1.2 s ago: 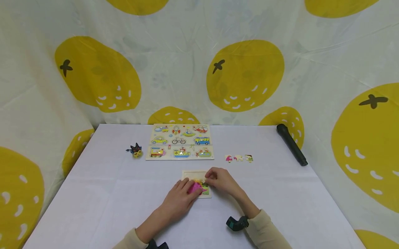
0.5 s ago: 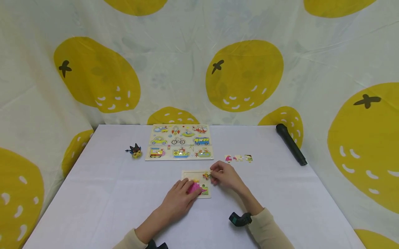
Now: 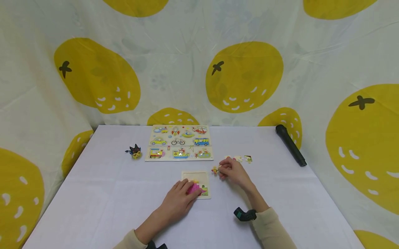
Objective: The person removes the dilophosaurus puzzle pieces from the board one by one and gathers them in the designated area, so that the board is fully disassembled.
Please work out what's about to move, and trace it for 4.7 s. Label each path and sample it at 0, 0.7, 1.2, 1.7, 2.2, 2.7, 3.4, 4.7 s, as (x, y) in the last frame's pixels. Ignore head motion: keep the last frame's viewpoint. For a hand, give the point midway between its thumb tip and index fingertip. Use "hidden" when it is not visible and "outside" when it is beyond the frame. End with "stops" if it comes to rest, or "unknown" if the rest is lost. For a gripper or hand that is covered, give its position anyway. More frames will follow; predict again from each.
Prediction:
yellow-green edge puzzle piece: (215, 170) (232, 162) (244, 163) (249, 166) (249, 167) (249, 167) hidden (250, 168)
right hand: (223, 168) (241, 162) (253, 162) (258, 166) (258, 167) (259, 166) (247, 159) (207, 177)

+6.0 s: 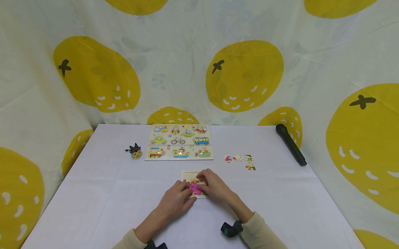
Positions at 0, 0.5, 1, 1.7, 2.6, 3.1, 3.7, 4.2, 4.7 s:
pink-yellow cross-shaped puzzle piece: (195, 184) (194, 183) (196, 181) (211, 171) (233, 165) (240, 166) stops
right hand: (200, 183) (200, 182) (202, 179) (218, 170) (242, 164) (248, 165) (245, 170) (245, 170) (241, 166)

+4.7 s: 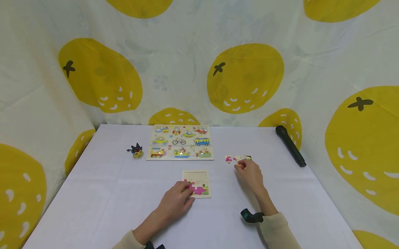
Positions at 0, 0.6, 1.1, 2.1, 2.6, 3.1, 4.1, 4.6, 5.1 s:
pink-green edge puzzle piece: (189, 182) (189, 182) (189, 182) (188, 183) (188, 182) (188, 182) (190, 179) (199, 171) (213, 167)
right hand: (241, 166) (217, 164) (202, 174) (194, 183) (194, 182) (194, 183) (197, 179) (207, 171) (221, 168)

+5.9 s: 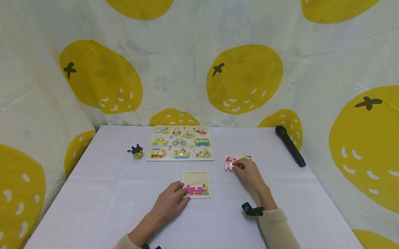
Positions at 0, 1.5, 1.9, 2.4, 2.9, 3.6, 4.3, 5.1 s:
right hand: (238, 168) (236, 166) (230, 168) (218, 176) (210, 188) (208, 195) (208, 193) (207, 188)

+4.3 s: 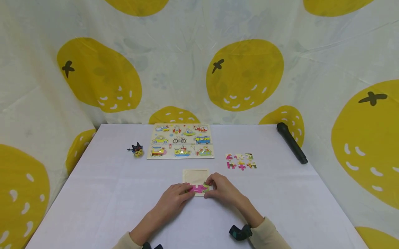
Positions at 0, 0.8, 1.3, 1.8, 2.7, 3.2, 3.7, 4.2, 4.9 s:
green corner puzzle piece: (206, 187) (205, 185) (212, 181) (225, 178) (250, 173) (254, 174) stops
right hand: (209, 191) (208, 186) (218, 183) (231, 180) (257, 172) (262, 174) (262, 174) (263, 172) (243, 165)

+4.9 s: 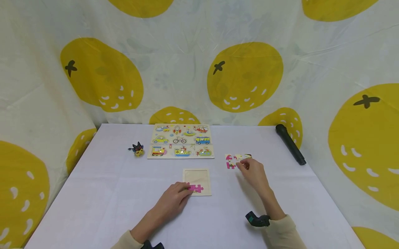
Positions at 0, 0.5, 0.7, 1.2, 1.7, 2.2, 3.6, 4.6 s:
mostly pink puzzle piece: (198, 189) (198, 189) (198, 189) (198, 188) (197, 189) (198, 188) (225, 172) (243, 173)
right hand: (243, 165) (222, 169) (214, 173) (203, 186) (201, 190) (202, 190) (232, 170) (252, 172)

